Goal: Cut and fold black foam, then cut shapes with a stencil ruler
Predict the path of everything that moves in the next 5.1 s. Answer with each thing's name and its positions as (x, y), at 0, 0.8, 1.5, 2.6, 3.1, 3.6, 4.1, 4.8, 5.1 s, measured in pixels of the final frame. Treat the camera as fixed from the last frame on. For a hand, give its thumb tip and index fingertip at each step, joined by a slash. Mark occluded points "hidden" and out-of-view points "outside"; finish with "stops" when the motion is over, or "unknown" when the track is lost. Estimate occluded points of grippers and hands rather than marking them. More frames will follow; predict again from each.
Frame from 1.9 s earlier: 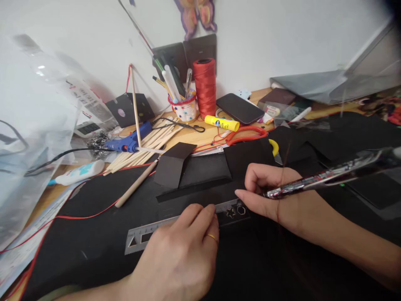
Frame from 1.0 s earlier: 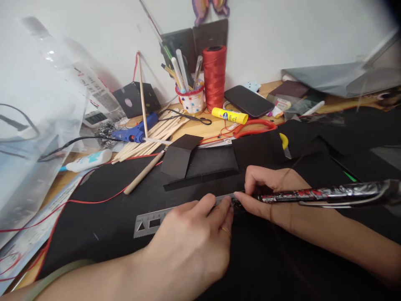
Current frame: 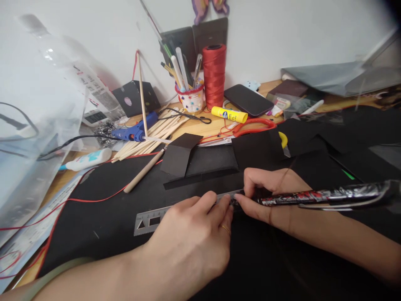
black patterned pen: (329, 196) (320, 179) (309, 173) (309, 164) (319, 173) (319, 172) (320, 167) (311, 168) (313, 176)
left hand: (223, 216)/(231, 208) (221, 217)/(229, 209) (221, 218)/(231, 207) (218, 218)/(227, 210) (218, 219)/(228, 209) (217, 220)/(228, 209) (219, 220)/(228, 210) (219, 221)/(225, 214) (219, 220)/(223, 216)
right hand: (239, 199)/(253, 203) (239, 199)/(255, 200) (243, 200)/(255, 201) (243, 194)/(257, 194) (243, 197)/(256, 198) (243, 198)/(256, 197) (242, 193)/(255, 195) (239, 197)/(253, 198) (238, 195)/(252, 197)

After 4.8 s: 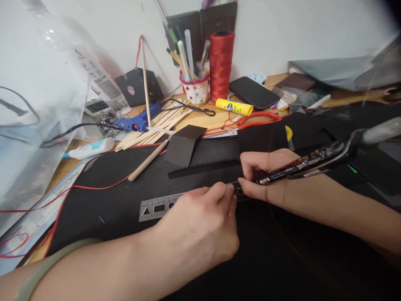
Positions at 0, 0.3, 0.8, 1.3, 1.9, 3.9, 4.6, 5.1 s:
black patterned pen: (320, 157) (320, 165) (320, 165) (320, 164) (322, 174) hidden (319, 155) (324, 169)

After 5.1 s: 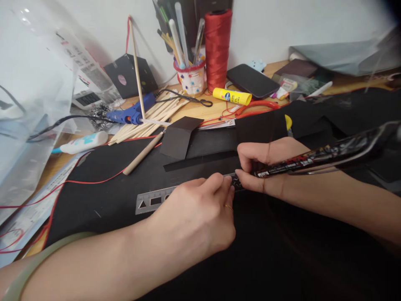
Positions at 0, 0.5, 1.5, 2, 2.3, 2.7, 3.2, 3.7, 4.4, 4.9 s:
black patterned pen: (326, 156) (344, 131) hidden hidden hidden outside (317, 195) outside (367, 113) (393, 105)
metal stencil ruler: (194, 191) (196, 191) (187, 169) (206, 174) (221, 178) (233, 167) (226, 190) (230, 168) (226, 170) (222, 173)
cross-shaped black foam sheet: (261, 201) (261, 201) (261, 201) (261, 201) (261, 201) (261, 201) (274, 161) (268, 154) stops
left hand: (217, 199)/(225, 195) (222, 198)/(227, 194) (207, 166)/(217, 156) unknown
right hand: (243, 178)/(255, 177) (246, 160)/(264, 163) unknown

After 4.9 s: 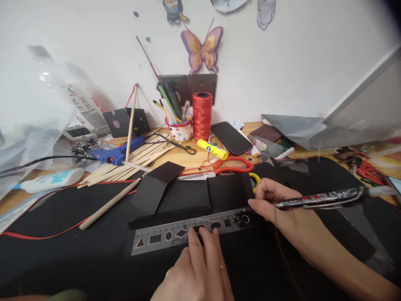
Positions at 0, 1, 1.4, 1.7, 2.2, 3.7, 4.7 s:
black patterned pen: (323, 199) (321, 201) (321, 212) (303, 219) (303, 224) (310, 222) (305, 219)
left hand: (192, 259)/(212, 237) (218, 260)/(219, 236) (215, 261)/(222, 235) (220, 259)/(223, 232) (221, 255)/(222, 229) (220, 259)/(225, 232) (220, 259)/(224, 230)
right hand: (250, 200)/(261, 206) (250, 204)/(260, 209) (243, 207)/(253, 212) (236, 215)/(249, 221) (235, 216)/(246, 223) (239, 217)/(248, 222) (234, 215)/(245, 220)

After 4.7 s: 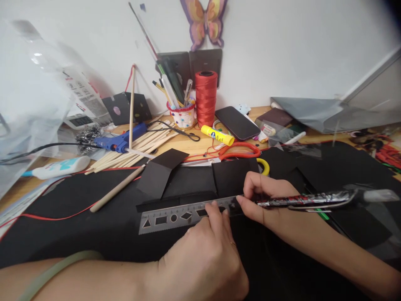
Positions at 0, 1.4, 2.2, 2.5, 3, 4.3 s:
black patterned pen: (320, 201) (330, 197) (325, 209) (327, 210) (324, 203) (324, 206)
left hand: (227, 239)/(230, 213) (228, 242)/(230, 214) (234, 236)/(237, 214) (236, 234)/(239, 213) (235, 233)/(241, 211) (233, 231)/(242, 210)
right hand: (241, 199)/(252, 204) (252, 191)/(264, 197) (248, 197)/(259, 204) (251, 198)/(262, 203) stops

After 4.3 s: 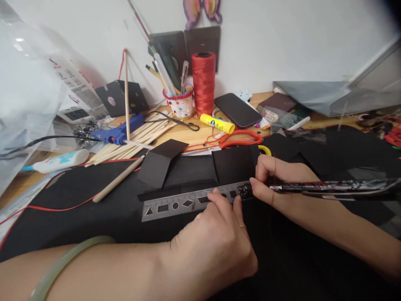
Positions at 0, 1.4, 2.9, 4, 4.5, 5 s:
black patterned pen: (329, 188) (321, 186) (322, 158) (324, 159) (321, 163) (326, 160)

